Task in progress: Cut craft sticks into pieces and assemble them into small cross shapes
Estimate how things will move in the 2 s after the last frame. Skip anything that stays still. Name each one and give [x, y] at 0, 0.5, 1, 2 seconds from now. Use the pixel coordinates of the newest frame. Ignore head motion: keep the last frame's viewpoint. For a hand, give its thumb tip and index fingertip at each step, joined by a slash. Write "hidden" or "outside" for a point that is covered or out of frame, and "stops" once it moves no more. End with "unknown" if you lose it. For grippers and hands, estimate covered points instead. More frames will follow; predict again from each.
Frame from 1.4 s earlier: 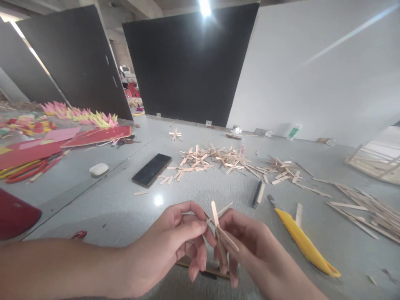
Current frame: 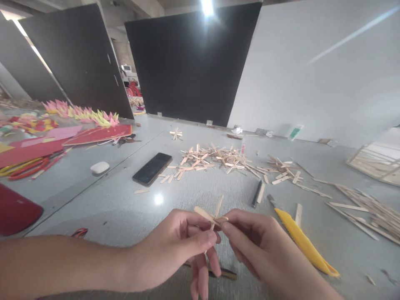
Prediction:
left hand: [223, 227]/[223, 251] [225, 234]/[233, 253] [219, 224]/[219, 260] [218, 229]/[216, 252]
right hand: [217, 221]/[220, 246] [223, 230]/[223, 237] [232, 233]/[227, 241] [214, 225]/[222, 232]

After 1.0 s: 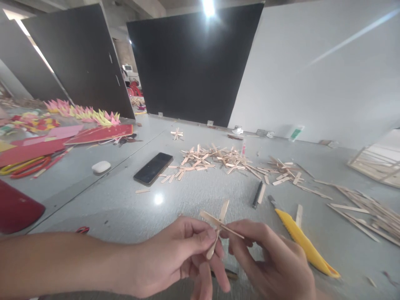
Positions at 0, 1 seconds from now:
left hand: [221, 224]/[220, 260] [219, 228]/[218, 252]
right hand: [233, 233]/[228, 240] [215, 225]/[223, 232]

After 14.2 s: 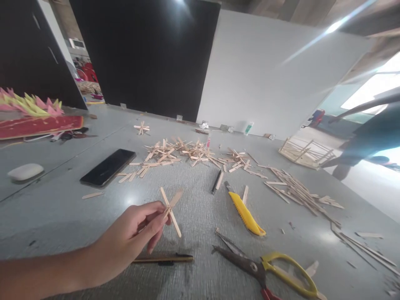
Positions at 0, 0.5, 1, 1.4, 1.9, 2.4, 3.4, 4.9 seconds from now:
left hand: [168, 214]/[164, 236] [166, 210]/[163, 232] [169, 209]/[160, 225] [167, 202]/[167, 217] [165, 200]/[165, 216] [166, 200]/[167, 217] [168, 203]/[167, 221] [168, 206]/[164, 225]

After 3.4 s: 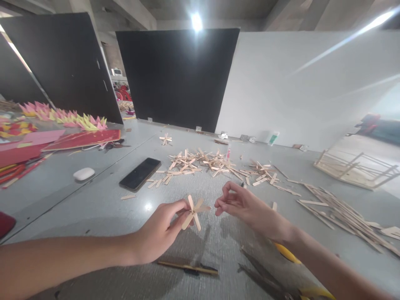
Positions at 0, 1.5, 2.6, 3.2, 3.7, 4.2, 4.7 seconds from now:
right hand: [217, 204]/[228, 201] [221, 202]/[227, 199] [220, 208]/[222, 208] [220, 222]/[224, 217] [227, 213]/[217, 214] [226, 195]/[216, 199] [243, 209]/[225, 210]

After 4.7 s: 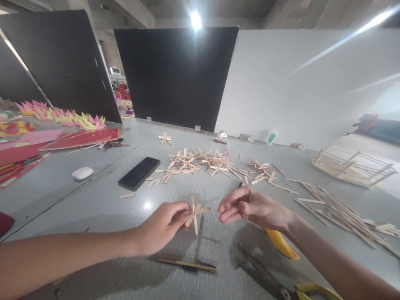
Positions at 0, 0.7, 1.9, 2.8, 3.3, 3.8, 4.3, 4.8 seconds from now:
wooden craft stick cross: [194, 212] [191, 211] [202, 227] [213, 224] [211, 221] [195, 225] [201, 228] [204, 225]
left hand: [193, 210]/[187, 228] [186, 210]/[179, 226] [187, 217]/[195, 211] [194, 234]/[196, 240] [193, 234]/[194, 221] [195, 239]/[191, 232] [201, 242]/[198, 231] [197, 234]/[199, 228]
right hand: [241, 207]/[223, 208] [246, 177]/[247, 180] [216, 218]/[220, 231] [218, 210]/[222, 223] [219, 212]/[216, 219] [207, 227]/[203, 212] [203, 236]/[198, 226] [207, 235]/[197, 223]

